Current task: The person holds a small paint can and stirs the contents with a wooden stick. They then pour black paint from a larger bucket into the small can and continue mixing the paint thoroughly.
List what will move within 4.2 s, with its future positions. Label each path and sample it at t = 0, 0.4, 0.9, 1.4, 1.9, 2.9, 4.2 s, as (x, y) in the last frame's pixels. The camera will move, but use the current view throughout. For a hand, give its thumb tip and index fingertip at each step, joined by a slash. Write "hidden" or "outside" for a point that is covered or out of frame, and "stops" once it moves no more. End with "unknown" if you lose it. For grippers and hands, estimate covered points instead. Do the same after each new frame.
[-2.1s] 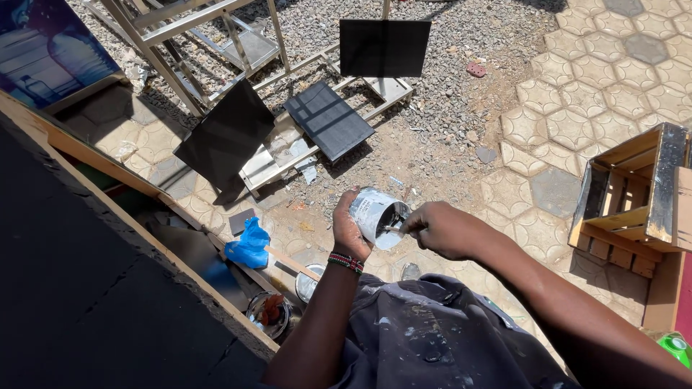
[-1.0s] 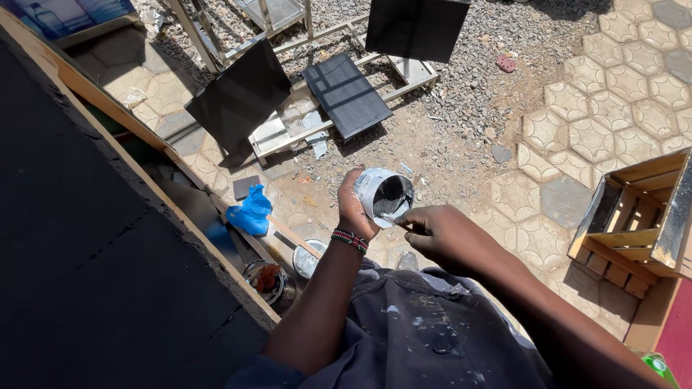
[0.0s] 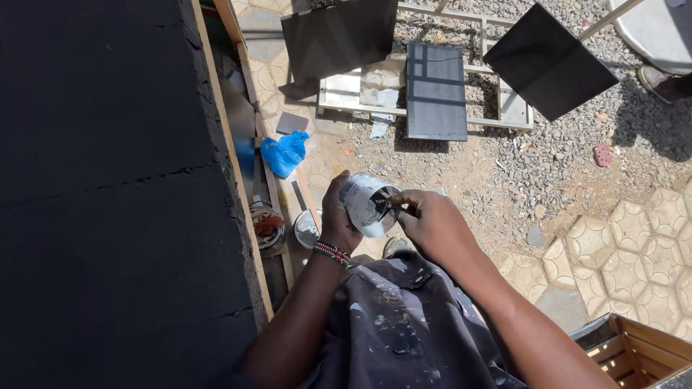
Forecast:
small white paint container: (369, 204) (354, 165) (352, 125) (305, 140) (289, 145) (294, 166) (335, 123)
thin wooden stirring stick: (398, 207) (414, 186) (397, 143) (337, 154) (311, 156) (318, 164) (363, 121)
blue plastic bag: (283, 153) (283, 153) (283, 153) (283, 153) (285, 142) (301, 152) (305, 118)
left hand: (350, 172)/(358, 178) (331, 142)/(343, 145) (331, 115)/(340, 115) (287, 133)/(289, 135) (277, 136)/(280, 139) (283, 166)/(284, 162) (317, 116)/(324, 118)
right hand: (399, 218)/(391, 207) (392, 170)/(379, 171) (403, 101)/(392, 106) (330, 111)/(327, 110) (304, 133)/(298, 126) (300, 151)/(305, 147) (360, 117)/(332, 128)

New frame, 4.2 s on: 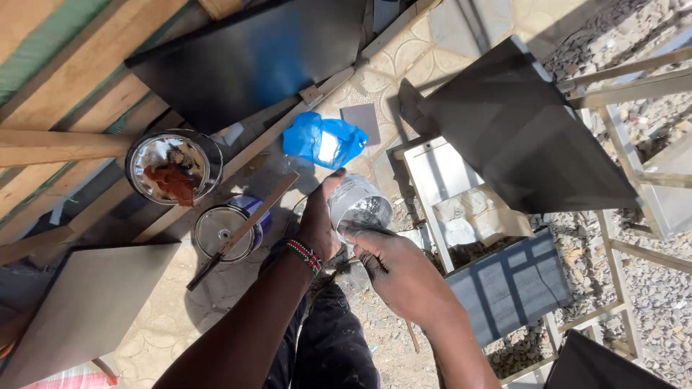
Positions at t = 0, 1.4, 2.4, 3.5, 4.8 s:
small white paint container: (359, 209) outside outside outside outside
thin wooden stirring stick: (394, 292) hidden outside outside outside
left hand: (344, 169)/(353, 177) outside outside outside outside

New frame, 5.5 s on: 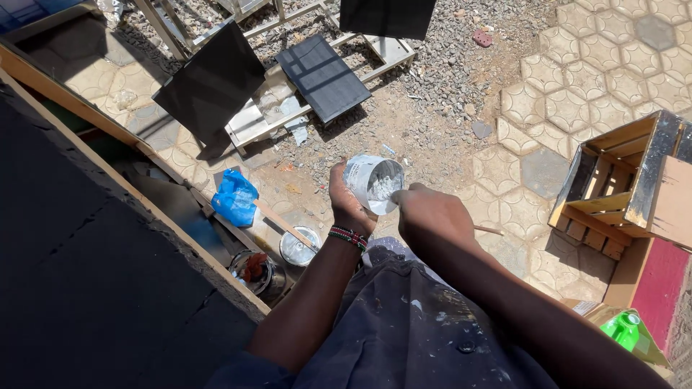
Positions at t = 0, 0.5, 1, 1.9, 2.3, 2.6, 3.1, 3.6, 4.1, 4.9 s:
thin wooden stirring stick: (443, 214) (434, 208) (451, 205) (400, 204) (400, 179) (389, 202) (396, 192) (387, 206) (398, 187) (400, 190)
right hand: (411, 208)/(404, 219) (394, 203)/(392, 217) (415, 196)/(412, 206) (412, 210)/(412, 212) (409, 184)/(404, 175) (409, 217)/(411, 220) (418, 205)/(418, 216) (399, 220)/(400, 230) (409, 202)/(412, 215) (423, 203)/(421, 212)

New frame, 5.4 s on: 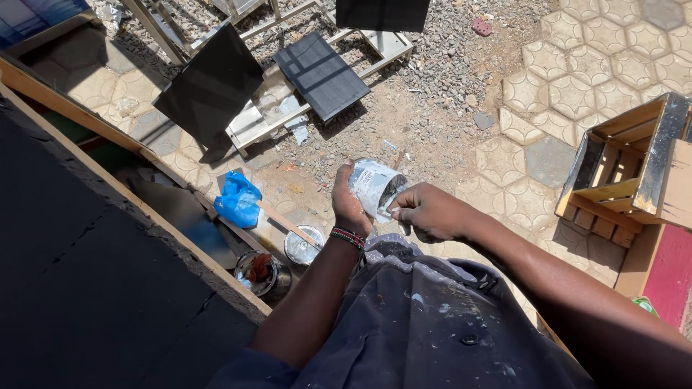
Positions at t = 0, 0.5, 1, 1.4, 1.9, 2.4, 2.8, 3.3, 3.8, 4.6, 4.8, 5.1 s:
small white paint container: (378, 189) (375, 184) (375, 184) (367, 178) (380, 179) (379, 179) (383, 187) (377, 181) (365, 181) (368, 185) stops
thin wooden stirring stick: (394, 211) (385, 194) (388, 202) (379, 181) (395, 183) (386, 187) (398, 196) (392, 175) (379, 204) (385, 194) (375, 207) (376, 174)
left hand: (356, 160)/(366, 163) (350, 157)/(364, 159) (350, 155)/(360, 158) (344, 156)/(357, 155) (353, 155)/(362, 155) (349, 155)/(362, 157) (356, 159)/(361, 165) (351, 153)/(363, 155) (341, 156)/(355, 155) (345, 158)/(356, 158) (343, 160)/(356, 161) (352, 157)/(363, 159)
right hand: (392, 210)/(402, 226) (391, 203)/(391, 194) (407, 212)/(408, 219) (396, 197)/(392, 184) (414, 184)/(413, 195) (390, 187)/(389, 189) (423, 208)/(431, 217) (411, 182)/(408, 186) (399, 210)/(404, 216) (405, 210)/(412, 211) (392, 222)/(397, 228) (395, 190)/(389, 191)

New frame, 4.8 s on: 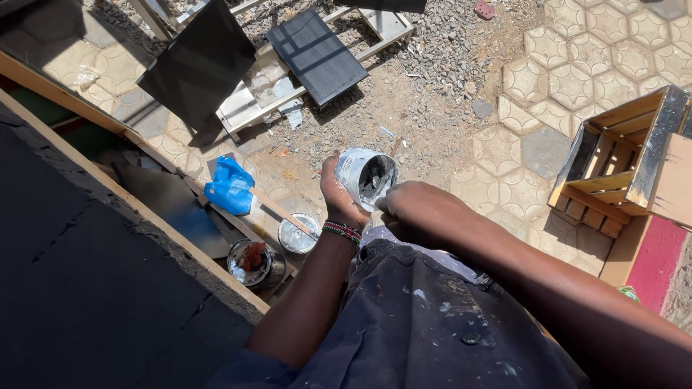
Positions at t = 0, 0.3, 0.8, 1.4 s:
thin wooden stirring stick: (378, 202) (380, 168) (385, 198) (392, 186)
right hand: (396, 218)/(401, 224) (400, 186)/(393, 186) (411, 209)/(418, 225) (417, 198)/(423, 205)

